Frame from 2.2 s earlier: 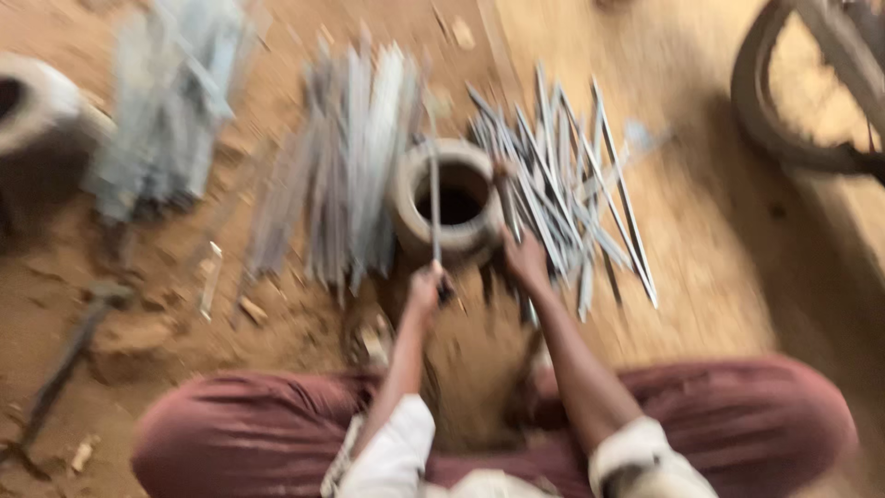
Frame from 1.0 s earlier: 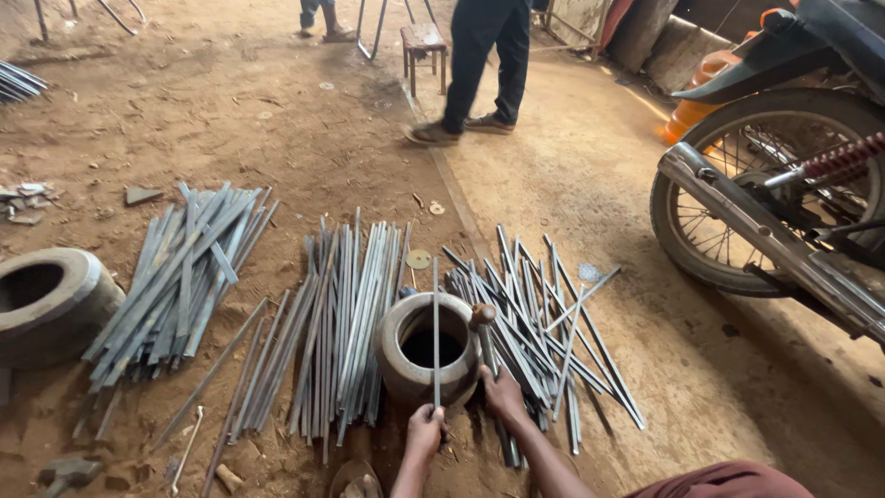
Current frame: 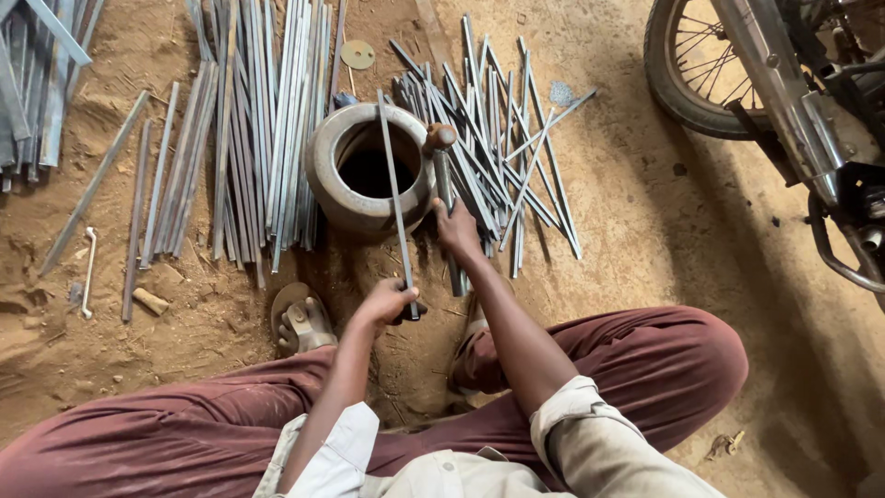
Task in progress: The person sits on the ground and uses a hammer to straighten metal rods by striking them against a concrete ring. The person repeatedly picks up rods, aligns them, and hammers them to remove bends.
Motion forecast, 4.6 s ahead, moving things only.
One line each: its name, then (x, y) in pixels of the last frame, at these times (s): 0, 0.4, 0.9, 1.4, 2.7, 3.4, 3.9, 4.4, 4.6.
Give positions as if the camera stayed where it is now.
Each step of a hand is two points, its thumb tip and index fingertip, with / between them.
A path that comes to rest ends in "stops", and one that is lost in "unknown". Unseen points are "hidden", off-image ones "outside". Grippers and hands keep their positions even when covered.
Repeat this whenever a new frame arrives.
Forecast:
hammer with rusty head and steel pipe handle: (445, 190) (450, 194) (432, 332) (422, 311) (435, 284) (451, 121) (464, 105) (477, 96) (429, 146)
thin square metal rod: (397, 205) (396, 205) (436, 199) (464, 222) (409, 207) (399, 192) (392, 177) (390, 188) (385, 187)
left hand: (418, 292)/(419, 294) (410, 262)/(408, 264) (430, 249)/(443, 258) (455, 255)/(472, 263) (409, 243)/(421, 254) (405, 226)/(413, 234) (400, 254)/(399, 263) (393, 255)/(389, 260) (390, 253)/(387, 260)
right hand: (439, 204)/(445, 209) (438, 202)/(448, 217) (420, 293)/(423, 306) (406, 294)/(406, 302) (425, 268)/(421, 278) (448, 165)/(461, 167) (443, 139)/(451, 131) (460, 131)/(459, 118) (439, 175)/(444, 170)

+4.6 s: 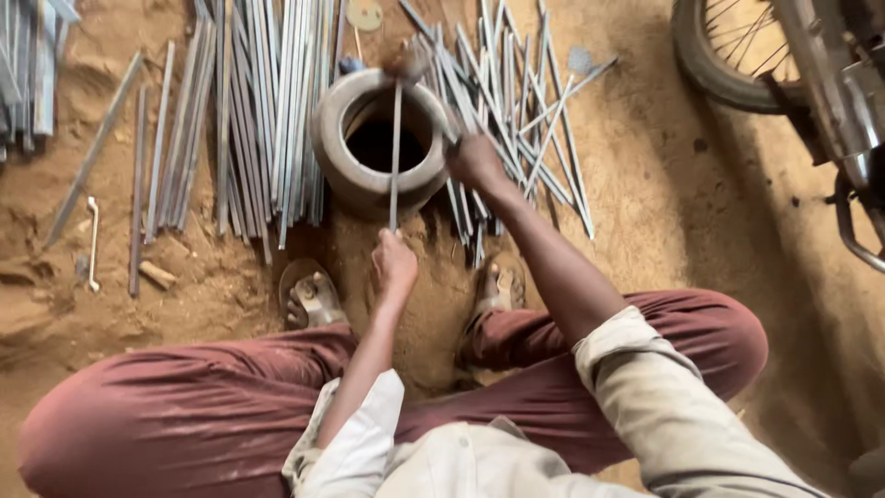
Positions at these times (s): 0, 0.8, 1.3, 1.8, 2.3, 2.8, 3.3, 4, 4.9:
hammer with rusty head and steel pipe handle: (442, 122) (507, 52) (449, 82) (458, 116) (469, 180) (474, 196) stops
thin square metal rod: (396, 163) (397, 157) (398, 150) (393, 161) (406, 162) (419, 155) (416, 162) (415, 153) (414, 154)
left hand: (399, 231)/(395, 239) (397, 244)/(393, 241) (395, 224)/(391, 234) (391, 214)/(388, 221) (402, 207)/(411, 221) (419, 188)/(439, 190) (422, 210)/(418, 222) (414, 199)/(427, 207) (416, 206)/(428, 215)
right hand: (451, 152)/(457, 147) (480, 91)/(481, 81) (447, 123)/(450, 108) (455, 158)/(454, 152) (460, 213)/(468, 201) (465, 224)/(474, 218) (464, 221)/(470, 207) stops

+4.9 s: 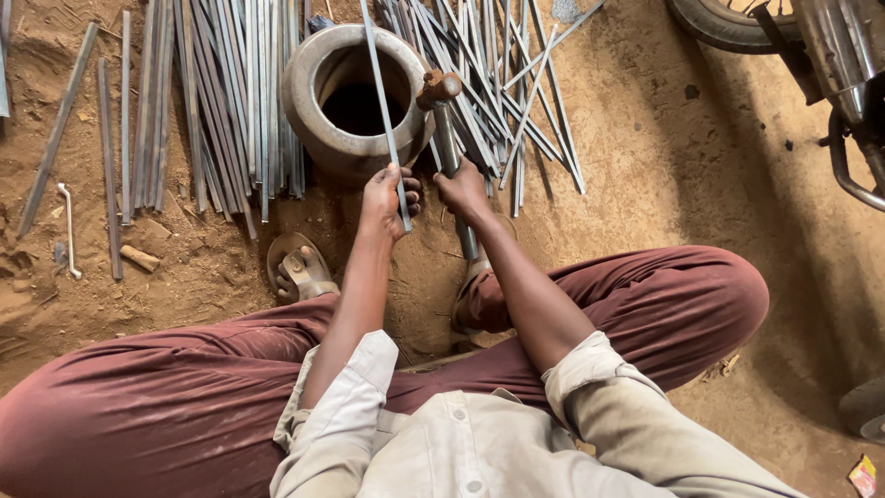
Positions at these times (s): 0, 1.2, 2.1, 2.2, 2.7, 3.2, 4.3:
hammer with rusty head and steel pipe handle: (449, 149) (486, 229) (468, 251) (471, 250) (493, 251) (485, 247) (482, 251)
thin square metal rod: (384, 108) (382, 128) (406, 162) (405, 162) (400, 149) (410, 123) (410, 99)
left hand: (392, 165)/(405, 174) (373, 59)/(380, 58) (414, 236)/(405, 246) (428, 217)/(422, 231) (425, 197)/(428, 214) (411, 162)/(430, 157) (407, 130)/(426, 109)
right hand: (439, 179)/(446, 163) (471, 225)/(473, 231) (452, 245)/(457, 253) (454, 247)/(457, 252) (479, 242)/(480, 245) (470, 240)/(472, 246) (467, 244)/(469, 250)

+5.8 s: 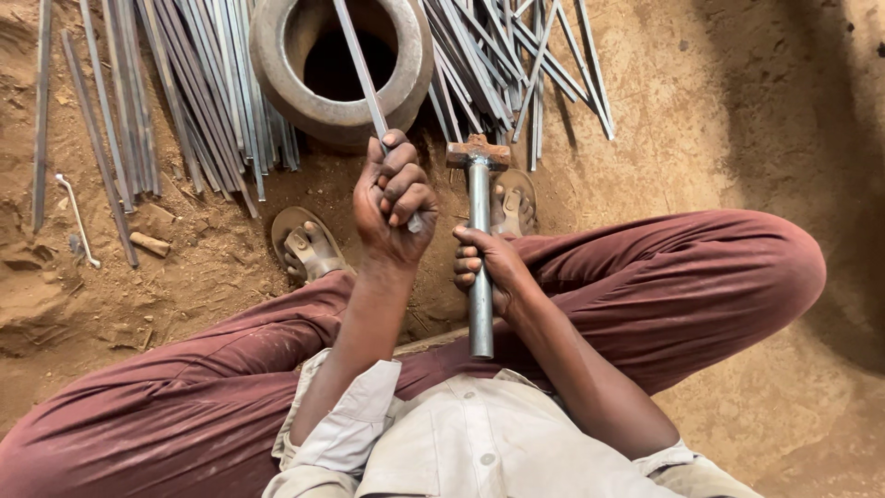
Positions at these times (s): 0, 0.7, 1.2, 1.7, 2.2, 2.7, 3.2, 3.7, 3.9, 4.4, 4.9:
hammer with rusty head and steel pipe handle: (480, 231) (478, 229) (479, 228) (479, 228) (478, 226) (478, 228) (477, 229) (477, 229) (481, 227) (475, 207) (425, 31)
thin square metal rod: (371, 94) (382, 103) (384, 106) (388, 104) (388, 104) (376, 102) (384, 105) (369, 116) (371, 121) (357, 111) (359, 97)
left hand: (370, 140)/(384, 147) (395, 145)/(411, 153) (392, 147)/(418, 146) (396, 144)/(413, 148) (399, 141)/(414, 149) (377, 139)/(402, 133) (383, 136)/(408, 136) (378, 159)/(394, 166) (377, 169)/(394, 176) (383, 179)/(392, 190) (385, 188)/(392, 195)
right hand: (460, 226)/(465, 231) (458, 224)/(464, 232) (460, 224)/(466, 230) (459, 224)/(465, 228) (458, 224)/(464, 229) (458, 225)/(465, 229) (458, 225)/(464, 229) (457, 225)/(463, 227) (461, 222)/(467, 227) (450, 228)/(453, 221) (412, 72)/(411, 61)

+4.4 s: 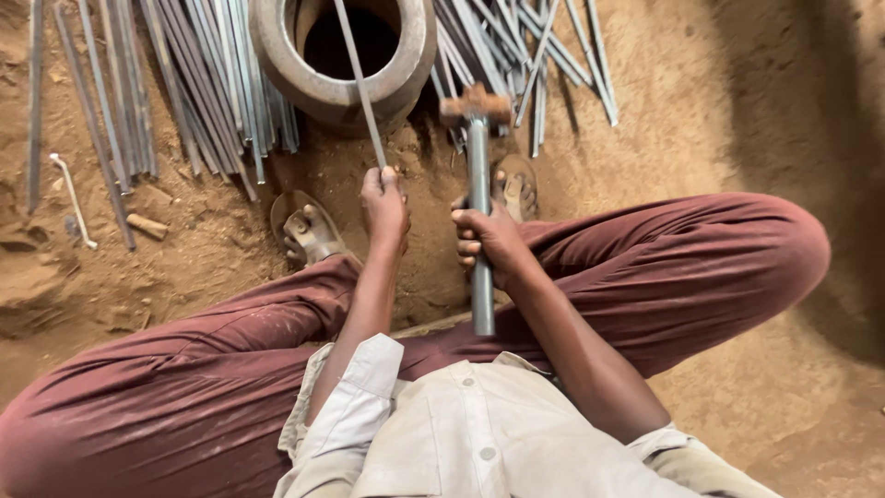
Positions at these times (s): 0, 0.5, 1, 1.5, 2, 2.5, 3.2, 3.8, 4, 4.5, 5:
hammer with rusty head and steel pipe handle: (480, 194) (436, 19) outside (440, 25) (470, 75) outside outside (465, 81) (465, 101) outside outside
thin square metal rod: (365, 100) (367, 87) (365, 84) (364, 105) (362, 103) (368, 95) (350, 65) (367, 73) (377, 74) (364, 68) (364, 64)
left hand: (389, 168)/(398, 179) (390, 178)/(397, 185) (388, 190)/(398, 197) (382, 179)/(394, 186) (374, 155)/(388, 162) (381, 169)/(390, 180) (378, 170)/(379, 177) (386, 135)/(399, 144) (392, 123)/(407, 133) (396, 160)/(403, 173) (391, 158)/(400, 164)
right hand: (456, 213)/(458, 207) (422, 59)/(421, 48) outside (441, 73)/(446, 50) (467, 117)/(479, 99) (448, 31)/(451, 19) (400, 16)/outside (460, 124)/(464, 116) (457, 134)/(467, 113) (429, 31)/(435, 23) (420, 4)/outside

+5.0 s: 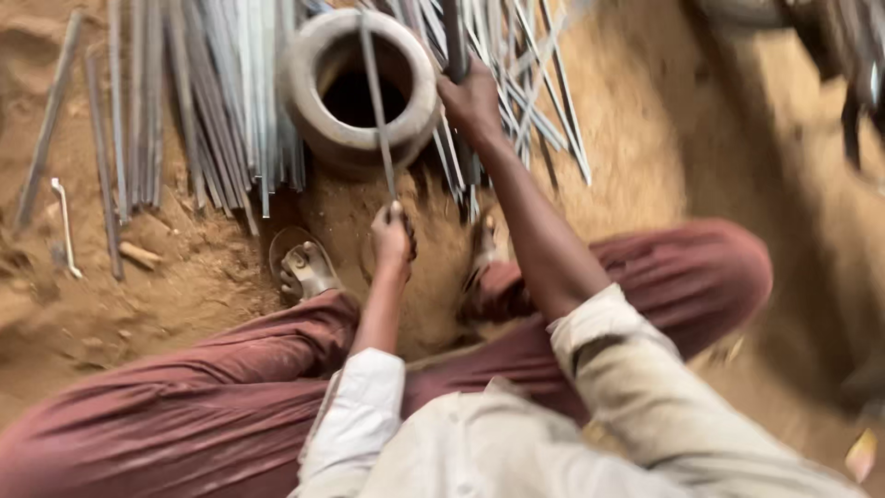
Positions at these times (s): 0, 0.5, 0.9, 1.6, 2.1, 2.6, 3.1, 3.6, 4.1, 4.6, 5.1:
hammer with rusty head and steel pipe handle: (455, 48) (452, 141) (465, 97) (456, 57) (453, 144) (429, 147) (434, 166) (444, 191) (434, 200) (443, 179) (441, 179)
thin square metal rod: (380, 125) (393, 144) (389, 134) (388, 143) (396, 139) (456, 100) (491, 88) hidden hidden hidden hidden
left hand: (397, 207)/(404, 213) (396, 190)/(411, 198) (401, 212)/(404, 220) (396, 205)/(408, 219) (398, 186)/(414, 191) (457, 168)/(471, 179) (530, 150)/(490, 115) (755, 282)/(806, 259) (250, 141)/(268, 97) (177, 215)/(160, 208) (173, 196)/(152, 190)
right hand: (435, 80)/(440, 71) (455, 177)/(461, 158) (450, 134)/(460, 115) (437, 87)/(444, 72) (450, 175)/(457, 159) (419, 197)/(427, 184) (419, 190)/(434, 177) (431, 206)/(443, 194) (420, 217)/(430, 207) (423, 204)/(431, 198) (422, 205)/(428, 196)

